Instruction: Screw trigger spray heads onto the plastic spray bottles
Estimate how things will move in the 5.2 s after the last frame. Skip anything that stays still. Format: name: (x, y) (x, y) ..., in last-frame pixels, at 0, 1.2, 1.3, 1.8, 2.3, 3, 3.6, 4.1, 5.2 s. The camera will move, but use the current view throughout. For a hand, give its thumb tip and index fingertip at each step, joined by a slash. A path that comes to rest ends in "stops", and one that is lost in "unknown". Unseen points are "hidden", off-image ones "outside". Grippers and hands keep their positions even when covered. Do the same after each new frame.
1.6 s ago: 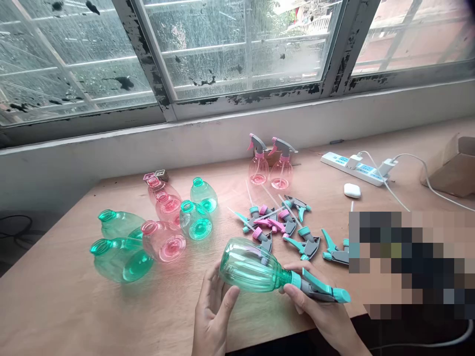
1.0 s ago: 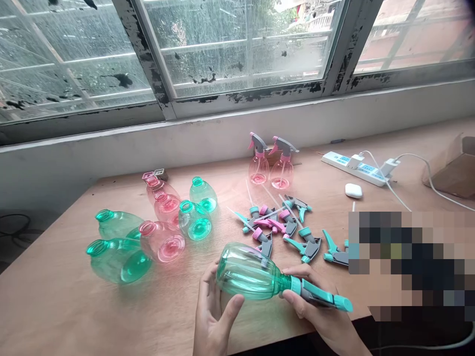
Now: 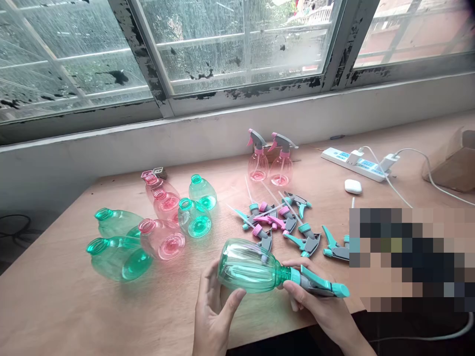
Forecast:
left hand: (238, 282)/(221, 261) (237, 284)/(224, 260) (236, 285)/(224, 262) (230, 281)/(210, 257) (239, 284)/(219, 256) (231, 286)/(213, 264) (232, 282)/(218, 256) (236, 285)/(224, 265) (234, 285)/(224, 257)
right hand: (284, 281)/(281, 273) (285, 277)/(282, 271) (286, 279)/(282, 273) (286, 277)/(282, 275) (278, 288)/(278, 282) (277, 290)/(278, 287) (279, 286)/(279, 279) (284, 284)/(283, 278) (286, 276)/(283, 278)

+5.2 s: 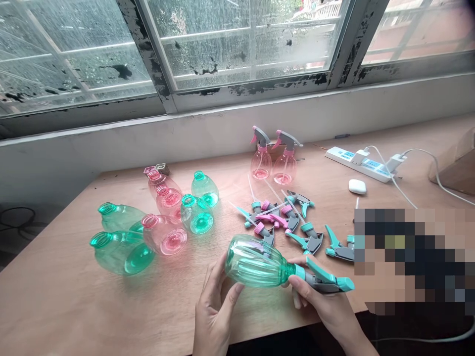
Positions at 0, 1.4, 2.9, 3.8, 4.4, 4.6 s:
left hand: (236, 281)/(226, 254) (238, 284)/(225, 259) (232, 282)/(224, 272) (241, 285)/(224, 262) (246, 286)/(231, 269) (246, 288)/(228, 267)
right hand: (289, 273)/(285, 275) (290, 278)/(285, 277) (285, 283)/(284, 278) (287, 281)/(285, 281) stops

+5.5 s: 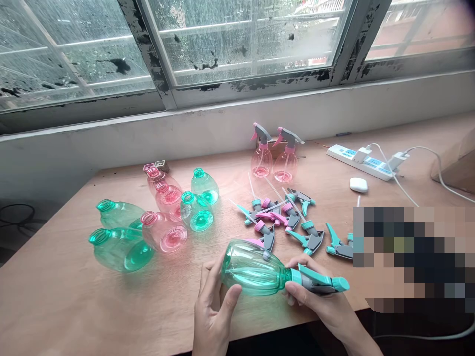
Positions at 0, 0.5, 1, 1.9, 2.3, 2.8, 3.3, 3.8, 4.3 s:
green plastic spray bottle: (252, 268) (257, 264) (259, 262) (251, 270) (253, 270) (249, 277) (250, 289) (257, 297) hidden
teal and grey trigger spray head: (318, 282) (322, 278) (325, 276) (317, 287) (320, 291) (319, 298) (321, 294) (325, 286) hidden
left hand: (235, 279)/(225, 253) (238, 281)/(230, 268) (238, 280)/(231, 256) (234, 288)/(222, 252) (245, 280)/(230, 246) (233, 301)/(223, 251) (247, 295)/(230, 259) (261, 323)/(232, 264) (251, 296)/(240, 259)
right hand: (286, 282)/(289, 274) (288, 276)/(290, 270) (291, 274)/(292, 272) (283, 286)/(285, 279) (290, 284)/(286, 280) (284, 294)/(284, 285) (288, 275)/(285, 278) (292, 271)/(289, 268) unknown

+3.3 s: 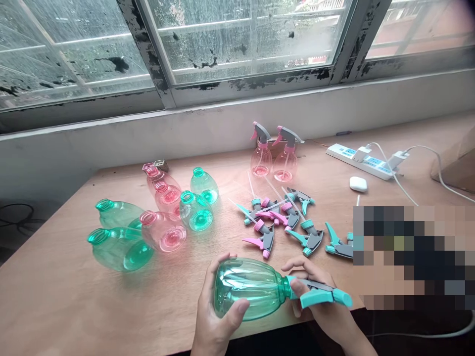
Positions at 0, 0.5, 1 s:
green plastic spray bottle: (249, 289) (257, 296) hidden
left hand: (246, 294)/(230, 259) (260, 322)/(232, 264) (251, 295)/(240, 258)
right hand: (287, 275)/(284, 277) (292, 271)/(289, 267) unknown

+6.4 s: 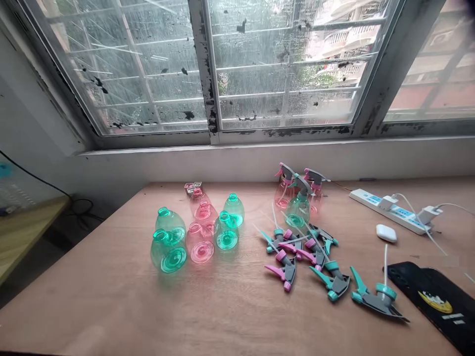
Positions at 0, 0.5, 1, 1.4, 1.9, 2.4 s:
green plastic spray bottle: (226, 232) (226, 232) (226, 232) (239, 246) (238, 263) (248, 264)

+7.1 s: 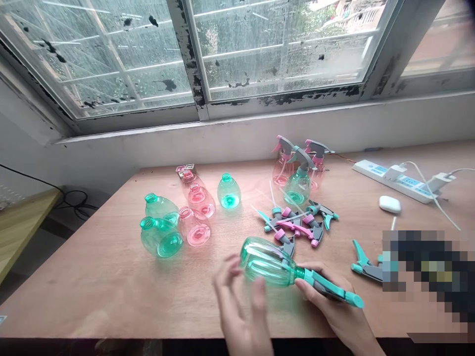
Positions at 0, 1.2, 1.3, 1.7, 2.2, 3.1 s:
green plastic spray bottle: (269, 262) (273, 271) (273, 269) (267, 275) (269, 271) (272, 269)
teal and grey trigger spray head: (330, 288) (343, 284) (342, 282) (335, 288) (335, 282) (340, 282)
left hand: (268, 290)/(252, 264) (270, 292)/(246, 248) (271, 291)/(242, 246) (279, 302)/(244, 244) (268, 284)/(248, 245) (268, 290)/(250, 246)
right hand: (296, 280)/(295, 274) (305, 276)/(302, 276) (304, 275)/(301, 272) (298, 284)/(298, 277) (300, 278)/(299, 272) (304, 277)/(301, 275)

